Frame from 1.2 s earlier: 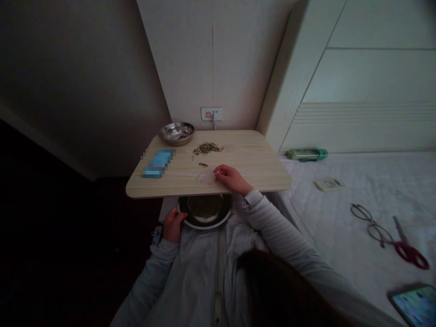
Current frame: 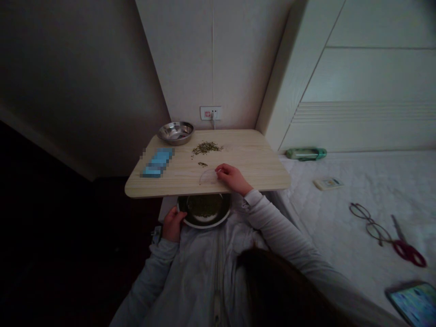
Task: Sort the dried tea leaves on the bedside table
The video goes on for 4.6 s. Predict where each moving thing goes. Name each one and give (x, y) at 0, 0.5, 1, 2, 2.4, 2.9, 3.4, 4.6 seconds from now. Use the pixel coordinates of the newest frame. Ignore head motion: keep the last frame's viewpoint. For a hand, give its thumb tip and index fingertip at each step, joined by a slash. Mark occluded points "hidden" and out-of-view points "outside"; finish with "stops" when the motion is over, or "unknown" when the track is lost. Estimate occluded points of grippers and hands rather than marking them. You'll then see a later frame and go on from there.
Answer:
clear plastic scraper: (208, 177) (208, 178) (207, 178) (206, 184) (207, 182) (203, 184) (195, 178) (231, 148)
right hand: (219, 174)/(216, 172) (219, 174)/(215, 172) (218, 174)/(214, 172) (216, 178)/(212, 177) (215, 178)/(213, 177) (213, 180)/(209, 178) (205, 178)/(206, 178) (238, 147)/(240, 148)

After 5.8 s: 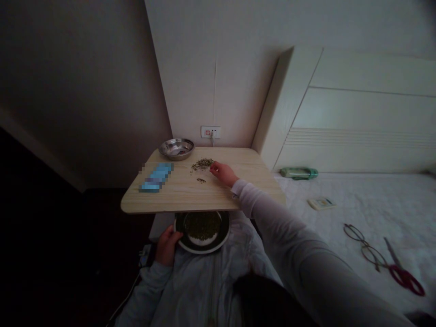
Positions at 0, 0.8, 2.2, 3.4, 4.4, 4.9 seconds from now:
clear plastic scraper: (206, 169) (202, 185) (204, 184) (213, 187) (215, 191) (214, 192)
small batch of dried tea leaves: (201, 180) (201, 184) (202, 195) stops
right hand: (211, 171)/(211, 170) (211, 191)/(205, 187) (214, 186)/(210, 183) (223, 184)/(219, 183) (223, 187)/(219, 187) (223, 188)/(220, 189)

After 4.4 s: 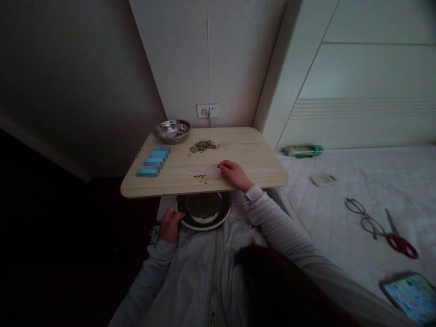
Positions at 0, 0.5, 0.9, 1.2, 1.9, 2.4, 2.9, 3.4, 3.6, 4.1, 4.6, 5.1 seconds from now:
clear plastic scraper: (213, 172) (213, 173) (212, 175) (213, 173) (211, 177) (212, 174) (214, 171) (215, 173) (214, 174) (213, 177) (211, 182) (210, 172)
right hand: (221, 168)/(218, 168) (221, 169)/(218, 170) (221, 170)/(218, 172) (222, 169)/(219, 171) (220, 172)/(217, 174) (221, 171)/(217, 172) (222, 168)/(218, 168) (223, 168)/(220, 170) (222, 169)/(219, 170) (222, 171)/(219, 173) (220, 177)/(217, 179) (218, 171)/(216, 172)

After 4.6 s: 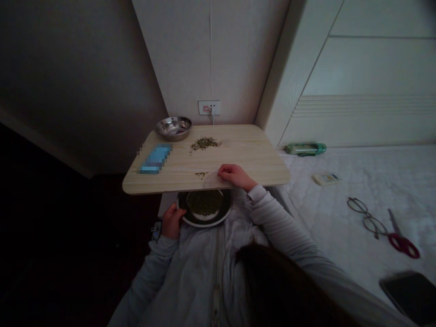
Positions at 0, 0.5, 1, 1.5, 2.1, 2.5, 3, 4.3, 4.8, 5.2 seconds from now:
clear plastic scraper: (213, 180) (211, 170) (211, 172) (209, 175) (209, 168) (207, 166) (208, 167) (204, 172) stops
right hand: (221, 175)/(219, 177) (220, 168)/(217, 170) (219, 169)/(217, 170) (219, 171)/(216, 172) (218, 165)/(215, 167) (217, 162)/(213, 163) (217, 163)/(214, 164) (214, 168)/(211, 169) stops

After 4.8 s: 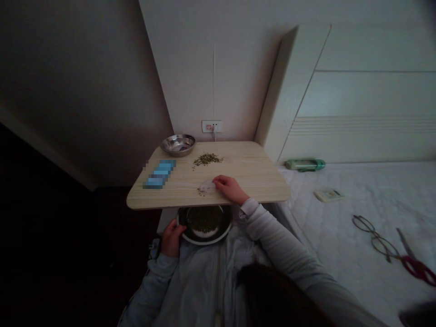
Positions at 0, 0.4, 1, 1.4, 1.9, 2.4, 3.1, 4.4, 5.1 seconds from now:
clear plastic scraper: (207, 187) (207, 187) (206, 189) (206, 189) (205, 194) (204, 197) (208, 187) (207, 187) (205, 191)
right hand: (216, 183)/(213, 184) (216, 183)/(213, 183) (215, 184)/(212, 185) (214, 185)/(211, 185) (214, 189)/(211, 190) (213, 191)/(210, 192) (216, 182)/(214, 183) (216, 183)/(213, 184) (214, 187)/(212, 188)

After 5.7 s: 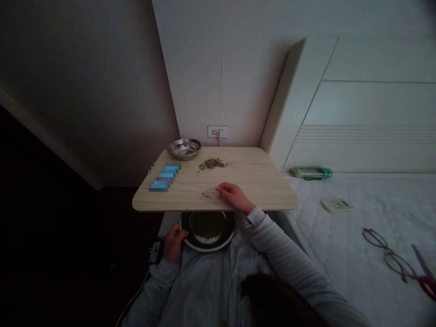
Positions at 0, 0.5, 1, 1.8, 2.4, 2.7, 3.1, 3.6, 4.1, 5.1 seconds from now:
right hand: (220, 190)/(217, 192) (223, 184)/(220, 185) stops

